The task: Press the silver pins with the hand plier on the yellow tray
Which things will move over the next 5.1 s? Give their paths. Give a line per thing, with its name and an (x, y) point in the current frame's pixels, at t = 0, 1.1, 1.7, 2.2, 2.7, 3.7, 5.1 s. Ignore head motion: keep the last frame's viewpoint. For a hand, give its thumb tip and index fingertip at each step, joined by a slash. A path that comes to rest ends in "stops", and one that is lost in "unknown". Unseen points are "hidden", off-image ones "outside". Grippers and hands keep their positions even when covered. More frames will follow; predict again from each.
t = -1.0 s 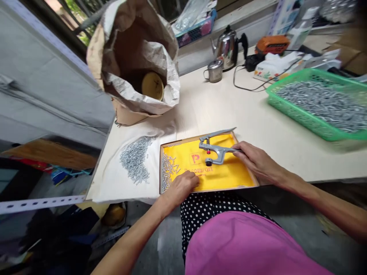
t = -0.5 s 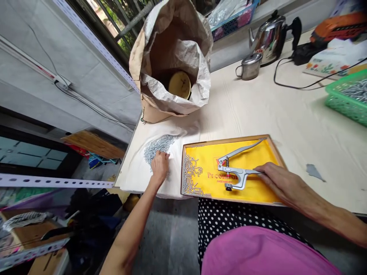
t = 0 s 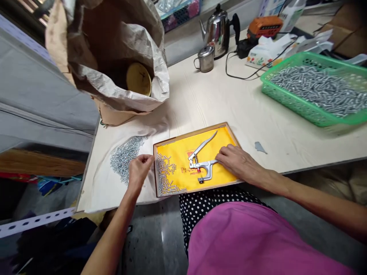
small silver pin: (152, 157) (199, 173) (200, 176) (203, 176) (204, 175) (202, 176) (200, 170)
left hand: (153, 158)/(154, 161) (203, 171)/(199, 179) (204, 173)/(199, 180) (203, 176)/(202, 183) (206, 176)/(203, 183) (205, 177)/(203, 182) (199, 168)/(200, 173)
right hand: (220, 160)/(220, 163) (220, 159)/(219, 161) (206, 143)/(205, 144) (211, 143)/(210, 145) (209, 138)/(209, 142) (215, 142)/(215, 144) (210, 137)/(210, 138)

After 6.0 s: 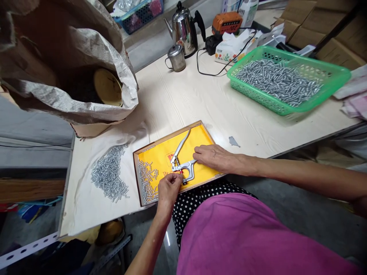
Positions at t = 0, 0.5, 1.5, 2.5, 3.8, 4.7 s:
silver hand plier: (183, 161) (183, 160) (191, 159) (182, 167) stops
small silver pin: hidden hidden hidden hidden (119, 167) (178, 181)
left hand: (183, 174)/(183, 179) (182, 174)/(182, 180) (193, 165)/(189, 156) (177, 179)/(175, 185) (121, 163)/(122, 166) (182, 180)/(177, 187)
right hand: (199, 161)/(197, 160) (197, 162)/(183, 142) (198, 159)/(196, 154) (197, 167)/(201, 167) (195, 169)/(198, 169) (197, 170)/(197, 166)

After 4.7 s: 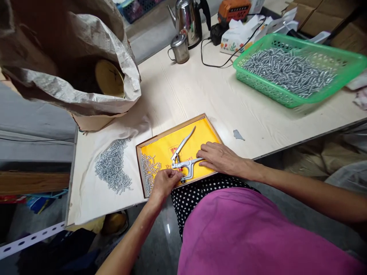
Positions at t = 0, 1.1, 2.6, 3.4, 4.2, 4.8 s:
silver hand plier: (184, 159) (186, 155) (190, 160) (194, 155) (185, 147) (180, 150)
left hand: (185, 172)/(180, 180) (186, 170)/(180, 178) (193, 169)/(187, 151) (193, 162)/(191, 149) (219, 165)/(218, 166) (177, 179)/(179, 182)
right hand: (200, 163)/(201, 159) (201, 161)/(201, 159) (199, 160)/(186, 147) (198, 157)/(197, 148) (190, 126)/(191, 129) (190, 127)/(190, 130)

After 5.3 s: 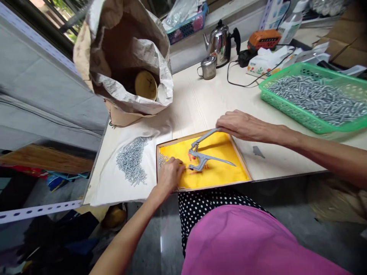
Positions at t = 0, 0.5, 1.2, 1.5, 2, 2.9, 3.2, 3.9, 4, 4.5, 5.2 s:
silver hand plier: (202, 154) (199, 163) (196, 161) (181, 157) (181, 157) (181, 157) (190, 162) (203, 157) (204, 157) (207, 155) (209, 156)
small silver pin: hidden hidden hidden (139, 154) (142, 166) (134, 173) hidden hidden hidden (196, 172) (200, 173)
left hand: (183, 166)/(183, 166) (147, 159)/(149, 160) (141, 152)/(143, 154) (140, 154)/(140, 157) (143, 166)/(143, 167) (136, 172)/(135, 173) (170, 174)/(173, 175) (184, 173)/(188, 171) (185, 173)/(189, 171) (200, 169)/(194, 175) (210, 173)/(198, 179)
right hand: (218, 134)/(220, 135) (210, 141)/(211, 145) (213, 172)/(207, 165) (199, 162)/(195, 160) (142, 165)/(145, 167) (145, 167)/(142, 164) (197, 163)/(196, 161) (213, 164)/(215, 166) stops

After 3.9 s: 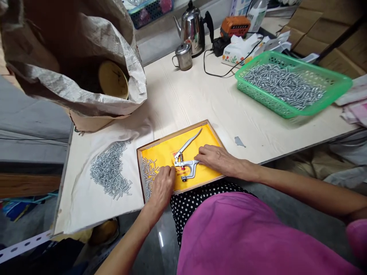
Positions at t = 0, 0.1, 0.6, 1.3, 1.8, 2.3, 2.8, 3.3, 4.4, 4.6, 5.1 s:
silver hand plier: (187, 159) (188, 159) (191, 156) (193, 157) (193, 160) (202, 162) (205, 160) (189, 164) (183, 164) (184, 165) (186, 163)
left hand: (170, 176)/(175, 172) (171, 175)/(175, 173) (186, 170)/(181, 176) (196, 172)/(186, 180) (195, 173)/(186, 181) (200, 166)/(193, 149) (199, 162)/(198, 159) (186, 173)/(179, 184) (128, 182)/(128, 186) (130, 182)/(129, 187) (127, 179)/(129, 180)
right hand: (199, 161)/(201, 162) (199, 161)/(200, 162) (200, 160)/(199, 163) (201, 161)/(199, 161) (200, 163)/(188, 143) (199, 165)/(196, 150) (204, 158)/(205, 157) (202, 162)/(202, 161) (202, 164)/(206, 165) stops

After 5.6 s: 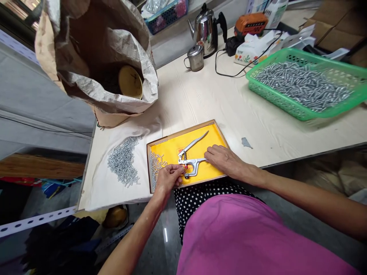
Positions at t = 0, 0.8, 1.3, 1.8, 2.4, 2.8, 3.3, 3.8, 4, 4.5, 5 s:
left hand: (187, 166)/(183, 169) (191, 168)/(186, 175) (192, 170)/(187, 177) (191, 172)/(186, 180) (191, 172)/(186, 179) (190, 169)/(187, 169) (198, 154)/(196, 146) (189, 152)/(186, 147) (182, 161)/(177, 169) (172, 168)/(171, 175) (131, 160)/(133, 161)
right hand: (207, 158)/(208, 160) (207, 158)/(208, 161) (198, 145)/(197, 145) (197, 155)/(193, 142) (205, 165)/(198, 146) (206, 163)/(204, 151) (200, 152)/(199, 147) (199, 155)/(194, 141) (199, 158)/(198, 150) (197, 155)/(200, 156) (196, 156)/(200, 157)

